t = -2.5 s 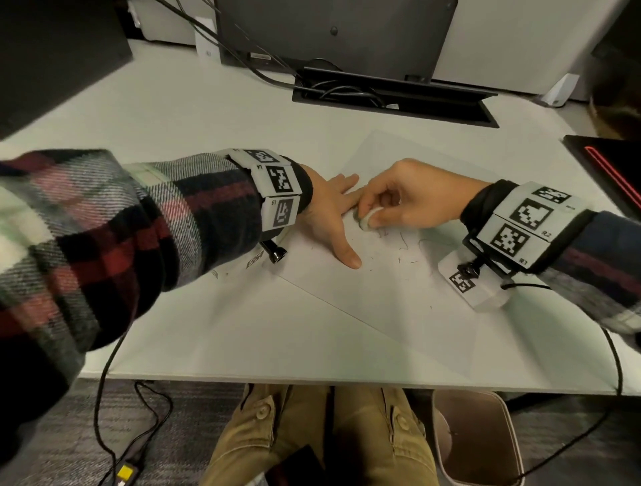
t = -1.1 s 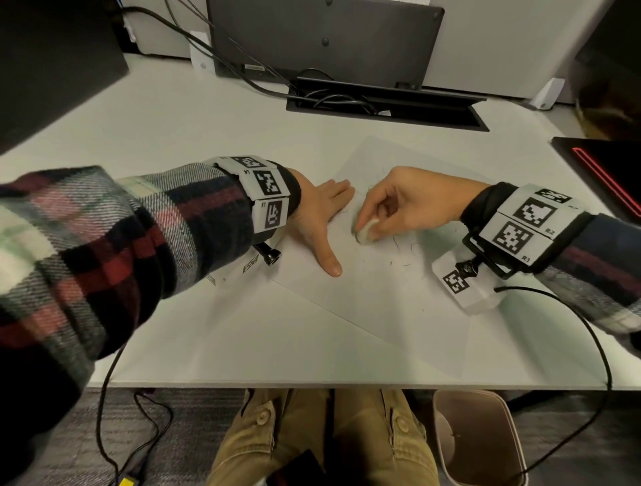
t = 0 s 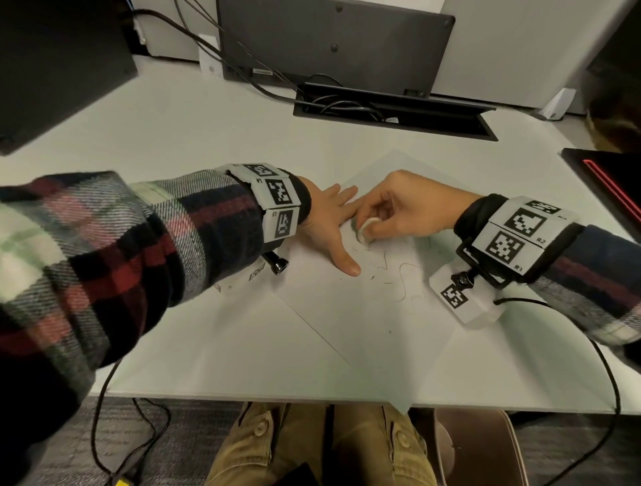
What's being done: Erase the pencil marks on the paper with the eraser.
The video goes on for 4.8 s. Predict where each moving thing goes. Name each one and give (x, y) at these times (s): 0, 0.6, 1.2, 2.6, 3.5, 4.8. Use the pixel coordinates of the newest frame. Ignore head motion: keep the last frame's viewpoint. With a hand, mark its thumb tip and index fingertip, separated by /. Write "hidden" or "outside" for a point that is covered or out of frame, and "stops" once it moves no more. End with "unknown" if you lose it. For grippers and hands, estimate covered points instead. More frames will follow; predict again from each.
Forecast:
small white eraser: (366, 231) (365, 239) (358, 226) (373, 240) (377, 270) (384, 266)
left hand: (358, 273)/(366, 199) (358, 271)/(364, 196) (347, 278)/(367, 203) (347, 277)/(360, 197) (359, 298)/(377, 215) (362, 321)/(387, 229)
right hand: (358, 238)/(354, 235) (358, 243)/(354, 242) (352, 233)/(347, 229) (367, 248)/(362, 242) (373, 273)/(366, 266) (378, 275)/(374, 265)

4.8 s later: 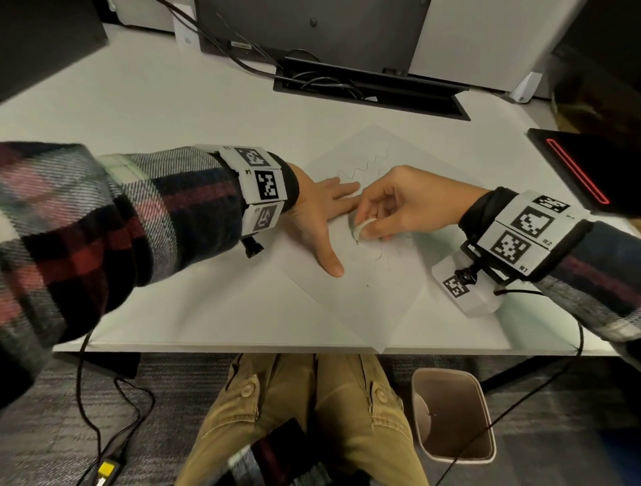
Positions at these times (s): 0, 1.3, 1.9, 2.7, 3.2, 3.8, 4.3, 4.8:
small white eraser: (362, 229) (363, 228) (368, 231) (374, 221) (365, 241) (378, 219) (376, 230) (377, 235)
white paper sheet with pencil scribbles: (367, 226) (352, 215) stops
left hand: (341, 280)/(365, 199) (360, 253)/(352, 192) (358, 265)/(366, 187) (358, 265)/(365, 185) (358, 265)/(364, 189) (358, 263)/(368, 182) (362, 268)/(377, 194) (359, 273)/(376, 193)
right hand: (356, 237)/(352, 229) (358, 233)/(362, 229) (361, 236)/(364, 233) (365, 228)/(365, 226) (358, 244)/(360, 242) (370, 226)/(373, 225) (369, 236)/(370, 236) (369, 241)/(370, 240)

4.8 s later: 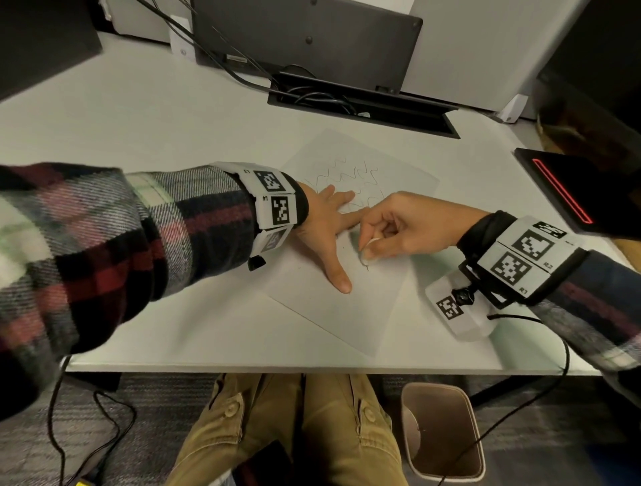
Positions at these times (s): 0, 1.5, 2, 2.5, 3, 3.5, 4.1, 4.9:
small white eraser: (368, 252) (377, 221) (373, 230) (373, 249) (374, 249) (365, 234) (361, 217) (357, 231)
left hand: (348, 290)/(367, 209) (349, 278)/(361, 199) (362, 273)/(371, 203) (362, 272)/(369, 202) (351, 275)/(368, 202) (345, 275)/(357, 196) (342, 265)/(353, 213) (347, 267)/(357, 197)
right hand: (360, 258)/(360, 257) (376, 227)/(373, 218) (366, 239)/(365, 235) (365, 253)/(366, 250) (365, 254)/(365, 251) (358, 240)/(361, 237) (357, 223)/(352, 218) (347, 238)/(346, 234)

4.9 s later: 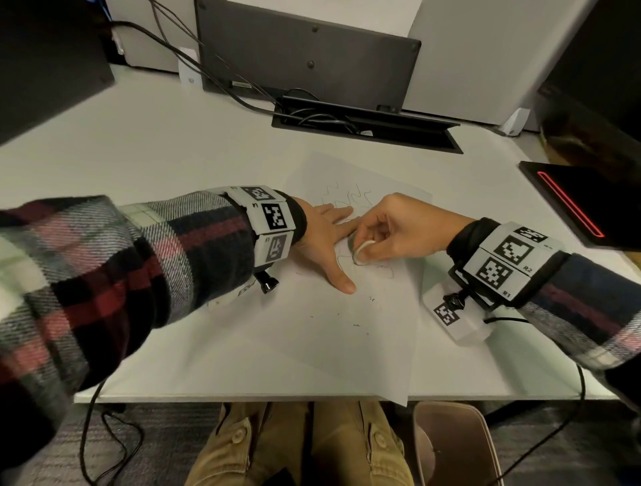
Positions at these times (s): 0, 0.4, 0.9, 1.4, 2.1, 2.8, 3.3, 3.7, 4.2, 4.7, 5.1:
small white eraser: (362, 253) (360, 265) (368, 257) (373, 248) (377, 272) (379, 259) (389, 254) (388, 266) (387, 266) (385, 269) (381, 240)
left hand: (352, 289)/(361, 217) (353, 290)/(359, 218) (353, 291)/(360, 216) (351, 291)/(360, 216) (363, 293)/(370, 217) (363, 296)/(373, 219) (364, 296)/(374, 216) (363, 295)/(373, 216) (363, 295)/(374, 216) (362, 294)/(369, 215) (344, 279)/(358, 208)
right hand: (352, 260)/(351, 255) (353, 271)/(351, 266) (361, 262)/(359, 259) (368, 252)/(364, 251) (369, 276)/(363, 272) (373, 266)/(368, 266) (383, 261)/(378, 260) (382, 273)/(378, 270) (383, 270)/(380, 268) (380, 276)/(378, 273) (374, 246)/(375, 243)

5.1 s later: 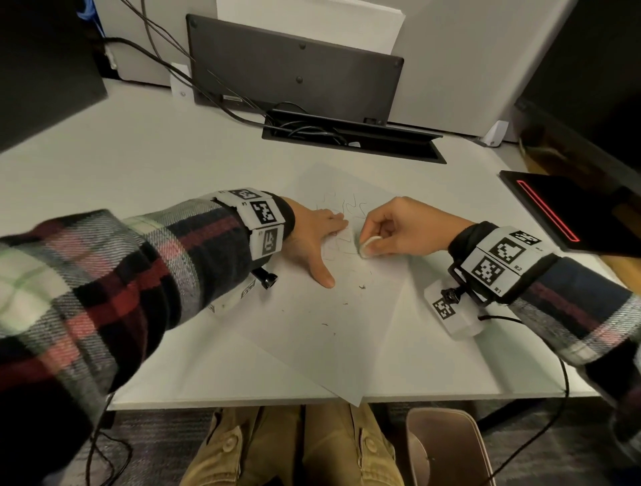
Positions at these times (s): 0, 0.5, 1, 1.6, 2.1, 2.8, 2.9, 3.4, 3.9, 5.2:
small white eraser: (368, 246) (353, 258) (356, 246) (335, 235) (330, 244) (327, 242) (333, 258) (336, 257) (333, 260) (333, 253)
left hand: (332, 285)/(345, 216) (329, 285)/(346, 220) (323, 282)/(340, 217) (333, 245)/(330, 239) (339, 247)/(333, 246) (336, 250)/(326, 255) (337, 261)/(328, 265) (338, 261)/(329, 266) (336, 263)/(325, 267) (339, 258)/(331, 259)
right hand: (360, 253)/(362, 250) (345, 266)/(344, 262) (349, 251)/(349, 246) (341, 234)/(341, 234) (342, 285)/(320, 240) (336, 287)/(320, 233) (336, 286)/(316, 236) (332, 289)/(317, 243) (329, 288)/(321, 235) (335, 289)/(322, 232)

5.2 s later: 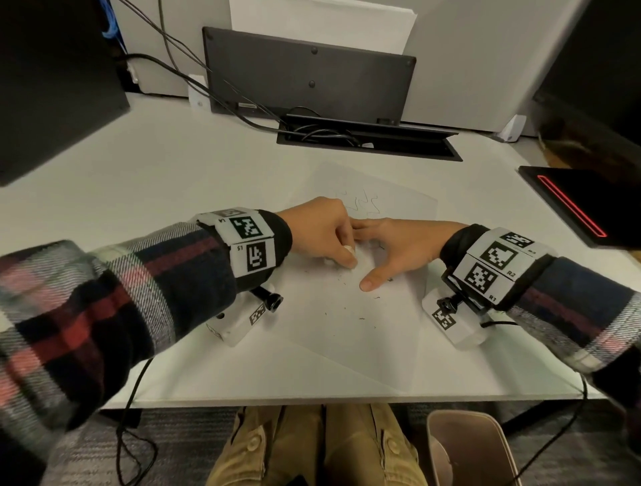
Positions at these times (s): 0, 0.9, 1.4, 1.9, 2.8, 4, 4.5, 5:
small white eraser: (351, 253) (348, 255) (345, 246) (343, 252) (345, 230) (354, 236) (356, 237) (345, 241)
left hand: (356, 259)/(349, 260) (356, 260)/(348, 263) (353, 255)/(345, 253) (350, 257)/(341, 258) (351, 240)/(348, 239) (363, 246)/(357, 245) (362, 243)/(358, 243) (353, 246)/(347, 247)
right hand: (354, 290)/(338, 233) (358, 288)/(339, 234) (353, 289)/(340, 229) (357, 284)/(343, 225) (361, 284)/(330, 225) (365, 280)/(333, 226) (365, 283)/(334, 230) (364, 286)/(337, 221)

